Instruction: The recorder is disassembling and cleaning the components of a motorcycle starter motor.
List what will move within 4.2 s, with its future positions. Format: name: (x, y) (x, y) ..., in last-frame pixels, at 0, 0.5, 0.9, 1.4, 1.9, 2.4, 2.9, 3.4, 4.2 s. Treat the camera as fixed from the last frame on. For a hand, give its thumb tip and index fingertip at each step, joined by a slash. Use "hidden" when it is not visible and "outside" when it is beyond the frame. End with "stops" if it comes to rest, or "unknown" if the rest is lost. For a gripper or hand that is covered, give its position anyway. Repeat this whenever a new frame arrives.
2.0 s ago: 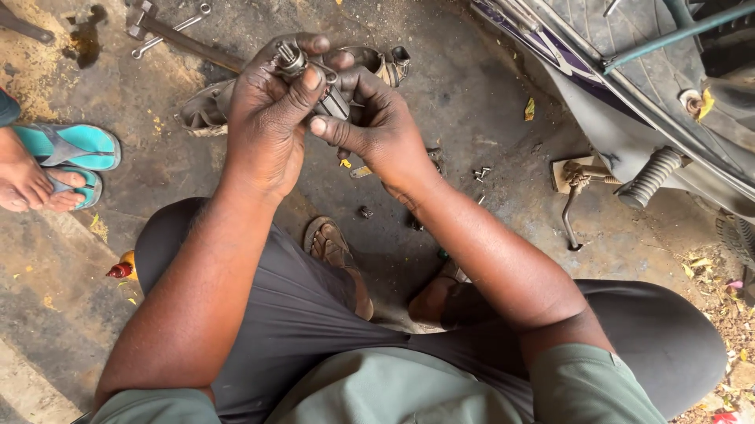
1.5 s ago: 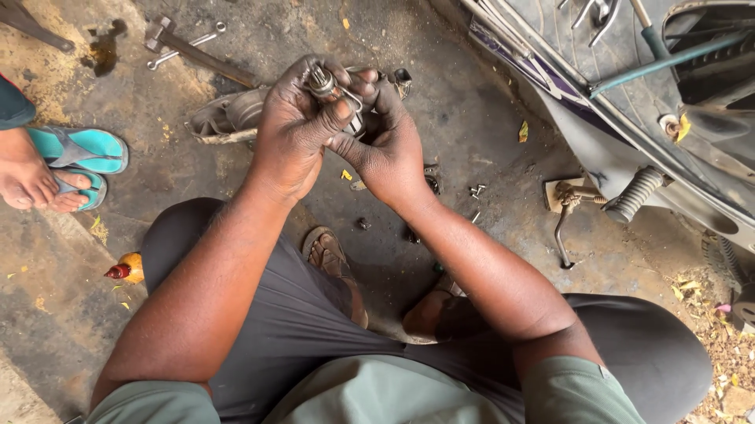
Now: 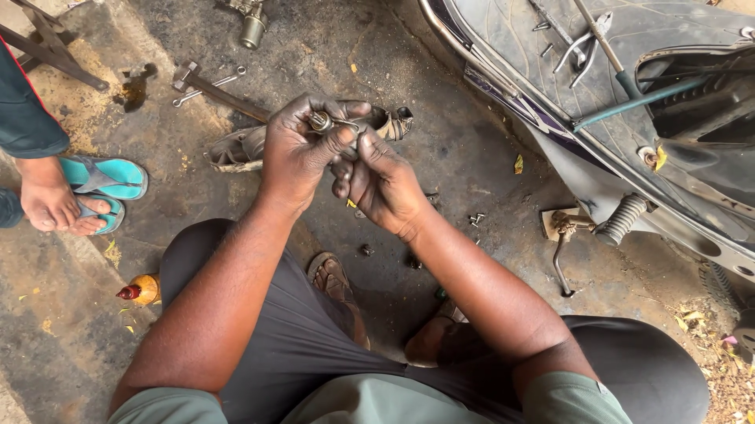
starter motor armature: (334, 132) (338, 134) (336, 135) (338, 140) (335, 138) (333, 132) (334, 134) (346, 128) (348, 159)
thin wire-like ring: (347, 124) (352, 128) (351, 129) (351, 131) (349, 134) (349, 132) (350, 129) (354, 102) hidden
left hand: (352, 129)/(341, 118) (358, 136)/(349, 121) (355, 137)/(347, 122) (355, 139)/(344, 122) (353, 146)/(343, 125) (352, 143)/(346, 122) (350, 138)/(343, 121) (349, 116)/(362, 115) (332, 117)/(361, 139)
right hand: (365, 125)/(339, 129) (372, 128)/(350, 141) (366, 128)/(344, 132) (370, 133)/(351, 164) (367, 126)/(348, 155) (363, 127)/(340, 138) (376, 119)/(342, 149) (373, 120)/(343, 153) (356, 136)/(358, 123)

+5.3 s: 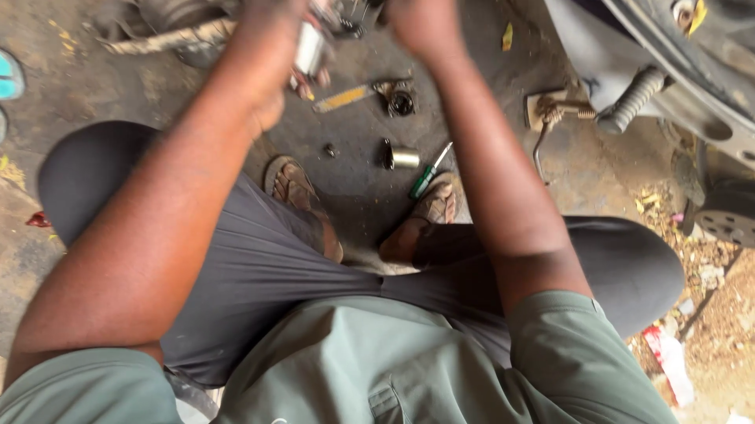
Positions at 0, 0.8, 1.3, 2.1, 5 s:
starter motor armature: (309, 45) hidden hidden (423, 116) (384, 47)
dirty grey rag: hidden (58, 332) (58, 332) (108, 215) (471, 90)
left hand: outside/(327, 34) (399, 54)/(393, 37) (84, 237)/(106, 252) (82, 190)/(72, 196) (358, 0)/(350, 35)
right hand: (389, 3)/(390, 5) outside/(362, 10) (406, 115)/(398, 121) (409, 53)/(404, 58) outside/(382, 11)

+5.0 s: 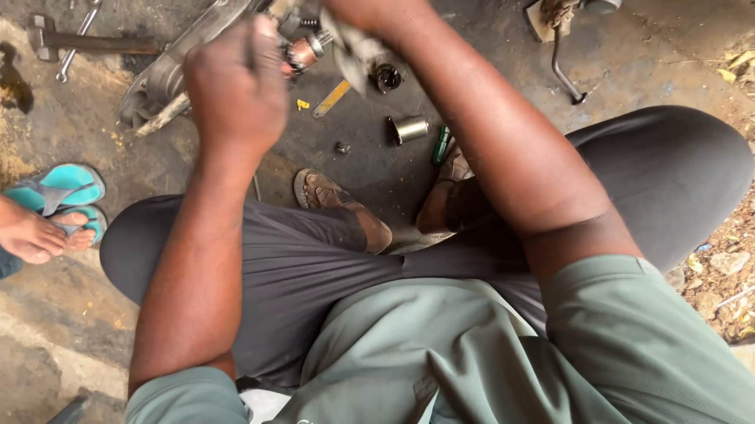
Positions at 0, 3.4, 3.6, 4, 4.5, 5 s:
starter motor armature: (302, 53) (241, 29) (247, 26) (228, 23) (232, 37) (236, 49)
dirty grey rag: (356, 57) hidden (310, 33) (293, 54) (253, 53) (296, 33)
left hand: (254, 28)/(272, 58) outside/(232, 24) outside/(235, 28) (183, 1)/(204, 23) outside/(191, 12) (200, 14)/(235, 23)

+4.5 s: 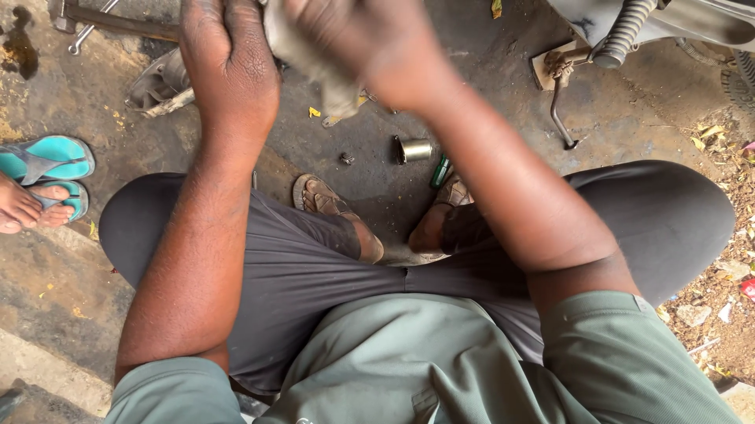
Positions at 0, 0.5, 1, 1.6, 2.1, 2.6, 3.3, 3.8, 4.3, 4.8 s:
starter motor armature: (287, 39) (289, 51) (312, 76) (298, 79) (295, 66) (212, 46) (242, 40) (245, 52) (207, 31) (232, 54)
dirty grey rag: (314, 59) (352, 46) (330, 62) (334, 72) (342, 78) (373, 82) (399, 183) stops
yellow hacksaw blade: (342, 113) (342, 113) (342, 113) (342, 113) (342, 113) (342, 113) (318, 68) (294, 29) hidden (313, 17)
left hand: outside/(257, 11) (262, 14)/(293, 27) (276, 21)/outside (267, 14)/(303, 38) outside/(301, 26) outside/(207, 24) (215, 3)/(263, 28) (217, 17)/(258, 38) outside/(220, 15) outside/(243, 25)
right hand: (315, 12)/(313, 5) outside outside/(288, 2) (290, 7)/outside (289, 13)/(288, 15) (349, 57)/(354, 42) (354, 97)/(348, 86) (360, 86)/(346, 73) outside (266, 33)/(275, 2)

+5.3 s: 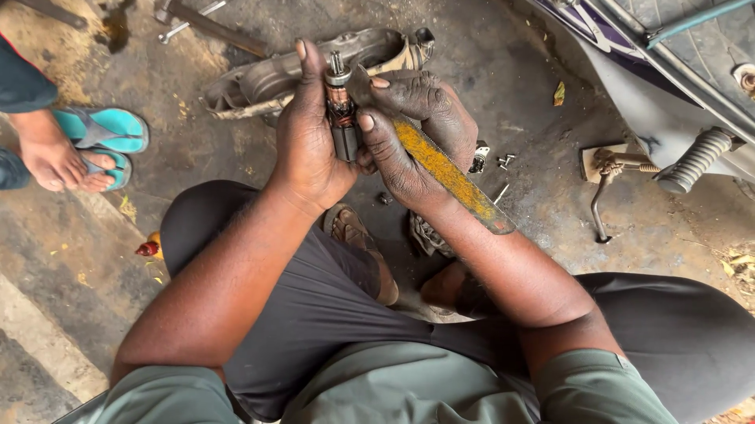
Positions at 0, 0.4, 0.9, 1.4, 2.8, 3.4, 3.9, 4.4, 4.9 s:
starter motor armature: (342, 108) (336, 109) (333, 106) (339, 108) (341, 112) (344, 113) (328, 99) (330, 102) (338, 108)
yellow hacksaw blade: (434, 159) (405, 153) (396, 165) (406, 166) (379, 179) (384, 186) (425, 137) (406, 158) (394, 178)
left hand: (294, 49)/(363, 79) (288, 57)/(358, 82) (286, 49)/(352, 81) (301, 48)/(357, 83) (298, 65)/(358, 82) (304, 62)/(359, 79) (280, 32)/(351, 83) (294, 54)/(352, 75) (303, 63)/(356, 75)
right hand: (365, 116)/(381, 88) (365, 117)/(377, 88) (360, 114)/(368, 101) (358, 114)/(371, 106) (358, 116)/(367, 108) (357, 119)/(368, 112) (389, 80)/(387, 69) (364, 106)/(373, 89) (356, 115)/(364, 96)

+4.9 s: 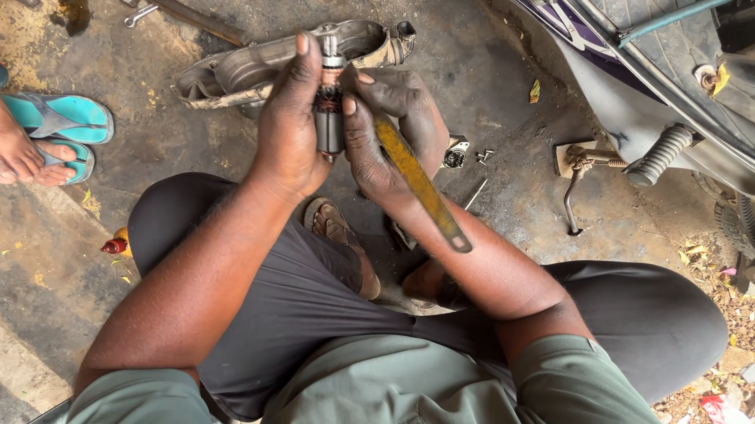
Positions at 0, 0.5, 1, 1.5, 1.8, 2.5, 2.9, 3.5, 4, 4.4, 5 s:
yellow hacksaw blade: (407, 165) (404, 165) (407, 166) (480, 88) (446, 120) (430, 128) (424, 134) (392, 160) stops
left hand: (297, 48)/(349, 65) (300, 59)/(340, 49) (303, 61)/(344, 60) (299, 44)/(353, 83) (275, 34)/(340, 78) (292, 57)/(344, 48) (293, 61)/(344, 47) (283, 74)/(339, 76) (280, 74)/(338, 75) (279, 70)/(331, 72) (281, 66)/(331, 67)
right hand: (353, 105)/(362, 85) (357, 104)/(368, 92) (353, 107)/(366, 90) (409, 48)/(425, 20) (371, 83)/(378, 83) (354, 85)/(364, 70) (356, 85)/(362, 68) (341, 100)/(345, 88) (335, 100)/(343, 91) (337, 101)/(342, 99) (339, 105)/(347, 98)

